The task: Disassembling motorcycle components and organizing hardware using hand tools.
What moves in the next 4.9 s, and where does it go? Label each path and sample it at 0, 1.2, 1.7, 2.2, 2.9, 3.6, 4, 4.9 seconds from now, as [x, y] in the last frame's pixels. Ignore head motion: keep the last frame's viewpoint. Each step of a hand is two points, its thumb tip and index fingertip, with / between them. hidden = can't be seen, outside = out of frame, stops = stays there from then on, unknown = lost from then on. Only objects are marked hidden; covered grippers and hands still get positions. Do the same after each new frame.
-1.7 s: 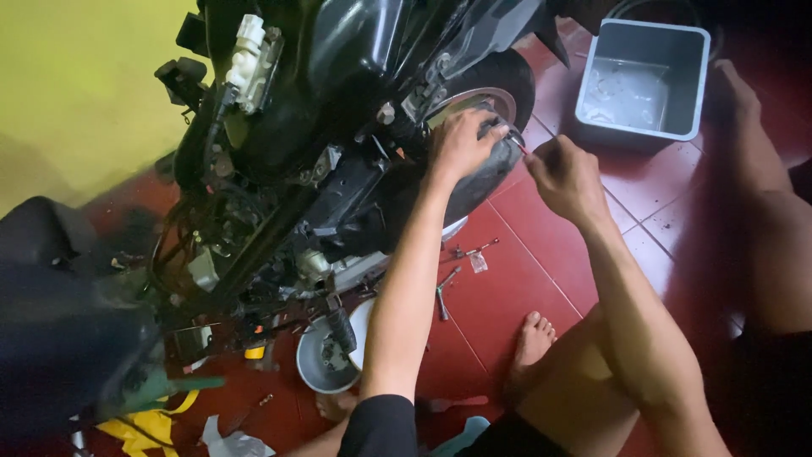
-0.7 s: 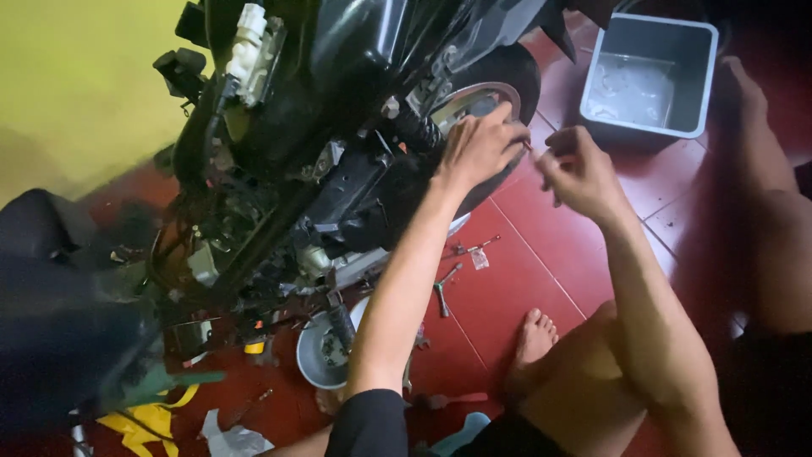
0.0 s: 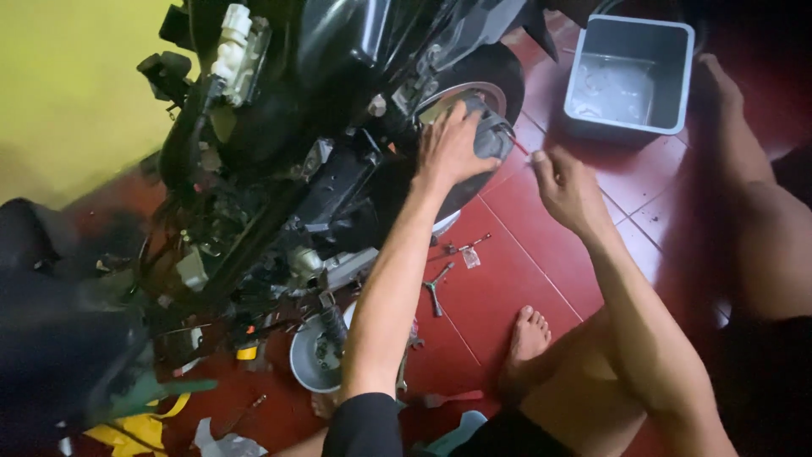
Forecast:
right hand: [533, 161]/[534, 168] [523, 148]/[535, 157] [530, 148]/[520, 164] [529, 150]/[526, 161] [528, 147]/[520, 161] [528, 143]/[523, 153] [526, 158]/[531, 154] [519, 159]/[523, 152]

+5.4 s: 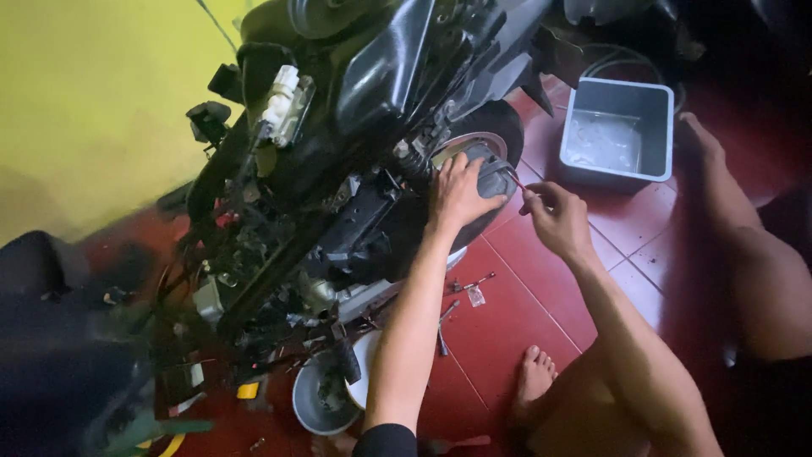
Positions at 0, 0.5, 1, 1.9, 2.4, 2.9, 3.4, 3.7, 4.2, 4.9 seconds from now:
red-shaft screwdriver: [524, 192] [521, 189] [515, 191] [527, 195] [480, 292] [482, 281] [476, 283] [480, 279] [522, 247] [524, 200]
left hand: [501, 200]/[481, 160] [499, 200]/[479, 161] [499, 202]/[479, 162] [456, 300]/[449, 291] [432, 282]/[428, 262] [431, 273]/[426, 256] [428, 267]/[426, 256] [439, 263]/[438, 252] [496, 231]/[505, 221] [507, 196]/[510, 184]
right hand: [525, 195]/[525, 191] [527, 195]/[537, 195] [518, 200]/[521, 191] [524, 203]/[523, 190] [484, 300]/[474, 292] [480, 288]/[477, 283] [481, 290]/[475, 284] [488, 289]/[482, 282] [535, 267]/[515, 235] [533, 224]/[514, 192]

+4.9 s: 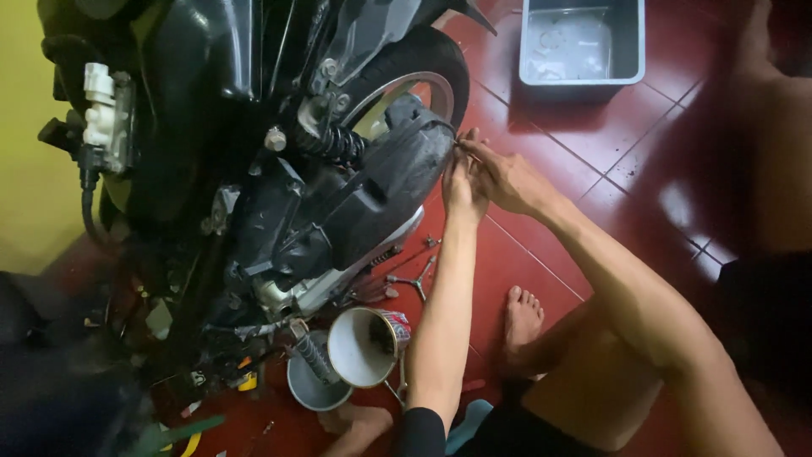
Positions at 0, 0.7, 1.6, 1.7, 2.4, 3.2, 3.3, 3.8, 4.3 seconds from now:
red-shaft screwdriver: [472, 154] [470, 153] [489, 163] [491, 163] [481, 164] [487, 167] stops
left hand: [459, 149]/[461, 133] [459, 147]/[463, 135] [461, 146]/[467, 139] [464, 153]/[465, 140] [451, 149]/[458, 142] [475, 146]/[478, 147] [474, 141]/[478, 148] [478, 140]/[476, 151] [471, 139]/[474, 149]
right hand: [487, 179]/[459, 148] [481, 174]/[459, 146] [502, 168]/[508, 175] [507, 159]/[509, 177] [491, 156]/[494, 185] [495, 181]/[510, 166] [496, 177]/[509, 175] [496, 178]/[507, 160] [492, 181]/[502, 158]

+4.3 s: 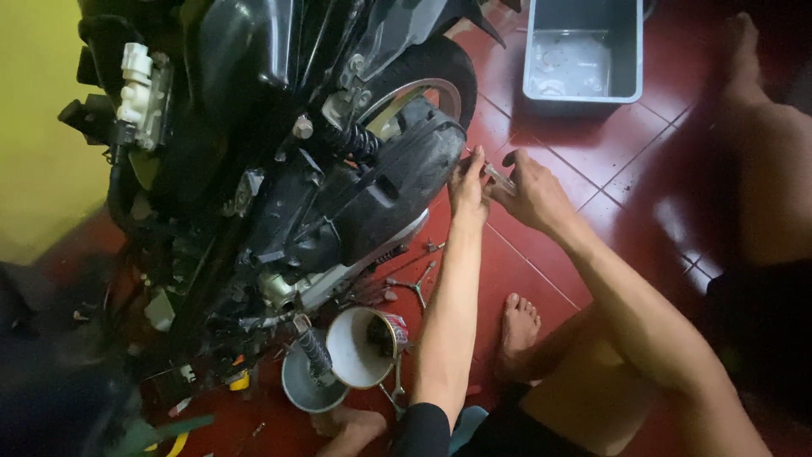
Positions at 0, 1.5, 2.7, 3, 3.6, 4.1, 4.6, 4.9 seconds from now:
red-shaft screwdriver: [497, 176] [487, 160] [493, 176] [469, 161] [467, 175] hidden hidden hidden
left hand: [479, 146]/[481, 156] [467, 145]/[474, 142] [430, 203]/[424, 196] [418, 210]/[414, 208] [429, 209]/[432, 205] [459, 218]/[459, 210] [285, 392]/[286, 384] [319, 374]/[321, 368]
right hand: [498, 187]/[509, 166] [495, 168]/[488, 170] [503, 171]/[496, 178] [460, 162]/[460, 166] [454, 173]/[463, 174] [462, 155]/[463, 157] [435, 169]/[444, 172] [424, 176]/[432, 180]

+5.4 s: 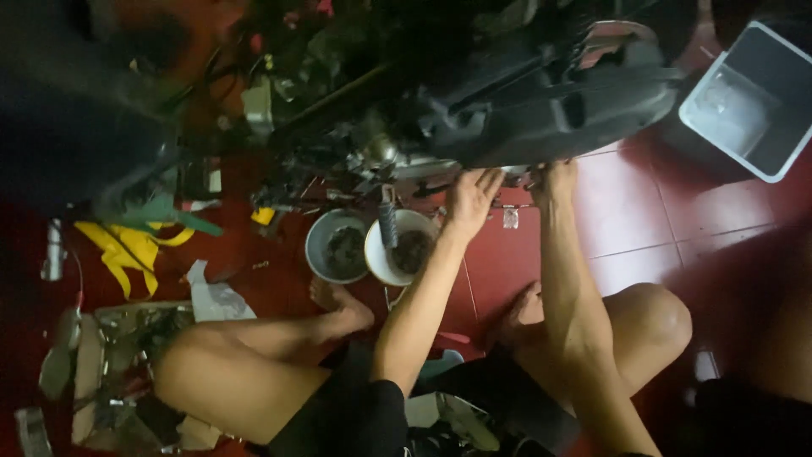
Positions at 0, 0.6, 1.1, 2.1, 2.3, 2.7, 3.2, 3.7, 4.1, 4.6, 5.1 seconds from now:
red-shaft screwdriver: hidden hidden hidden [575, 151] [536, 185] [472, 234] [476, 242] [448, 234] [408, 228] [398, 268] [404, 256]
grey plastic bowl with hardware: [339, 246] [339, 246] [339, 246] [339, 246] [339, 246] [356, 231] [336, 251] [339, 249] [335, 251] [356, 240] [353, 238]
white tin can with small parts: [401, 246] [401, 246] [401, 246] [401, 246] [401, 246] [424, 230] [435, 243] [408, 254] [408, 254] hidden hidden
left hand: [478, 171]/[481, 156] [433, 156]/[448, 159] [458, 167]/[459, 164] [446, 260]/[446, 245] [388, 290]/[386, 283] [355, 251]/[350, 263] [312, 282]/[302, 273] [303, 290]/[288, 268] [305, 296]/[281, 272] [333, 294]/[297, 274] [339, 298]/[300, 282]
right hand: [542, 148]/[547, 145] [548, 159]/[559, 148] [550, 158]/[559, 149] [556, 140]/[556, 134] [519, 172]/[520, 181] [456, 235]/[472, 228] [468, 248]/[475, 253] [430, 233]/[439, 235] [407, 231]/[404, 221] [413, 257]/[406, 248] [428, 254]/[428, 251]

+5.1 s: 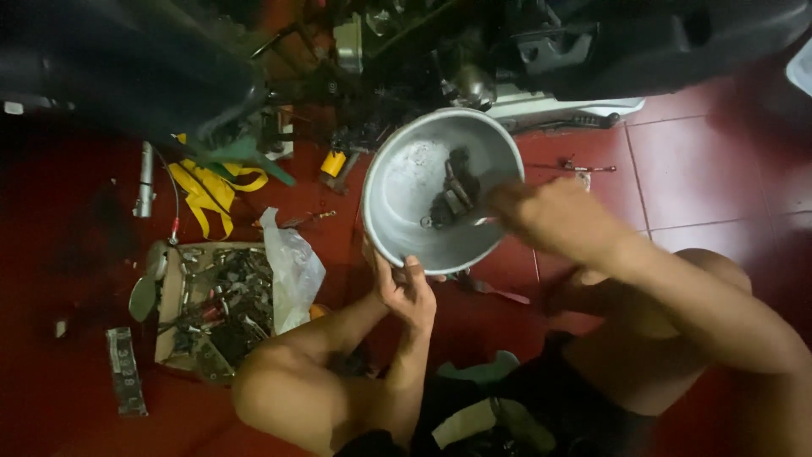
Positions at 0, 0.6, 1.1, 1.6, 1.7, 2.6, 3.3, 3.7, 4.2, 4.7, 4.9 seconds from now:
red-shaft screwdriver: [486, 220] [487, 221] [531, 214] [504, 218] hidden hidden hidden hidden [499, 209] [545, 224] hidden
grey plastic bowl with hardware: [443, 190] [457, 197] [470, 200] [486, 206] [486, 205] [482, 206] [487, 209] [489, 210] [377, 203] [398, 227] [411, 229]
left hand: [415, 256]/[378, 236] [421, 251]/[393, 229] [436, 265]/[404, 238] [449, 270]/[423, 243] [450, 268]/[424, 240] [447, 270]/[417, 240] [444, 267]/[420, 236] [444, 265]/[418, 236] [346, 237]/[332, 229] [384, 253]/[369, 244] [390, 259]/[380, 253]
right hand: [513, 219]/[512, 217] [522, 216]/[506, 216] [544, 215]/[529, 208] [520, 204]/[531, 219] [514, 209]/[524, 222] [502, 217]/[507, 234] [487, 214]/[486, 213] [486, 223]/[490, 220] [505, 212]/[522, 206] [556, 235]/[572, 231] [515, 249]/[517, 248]

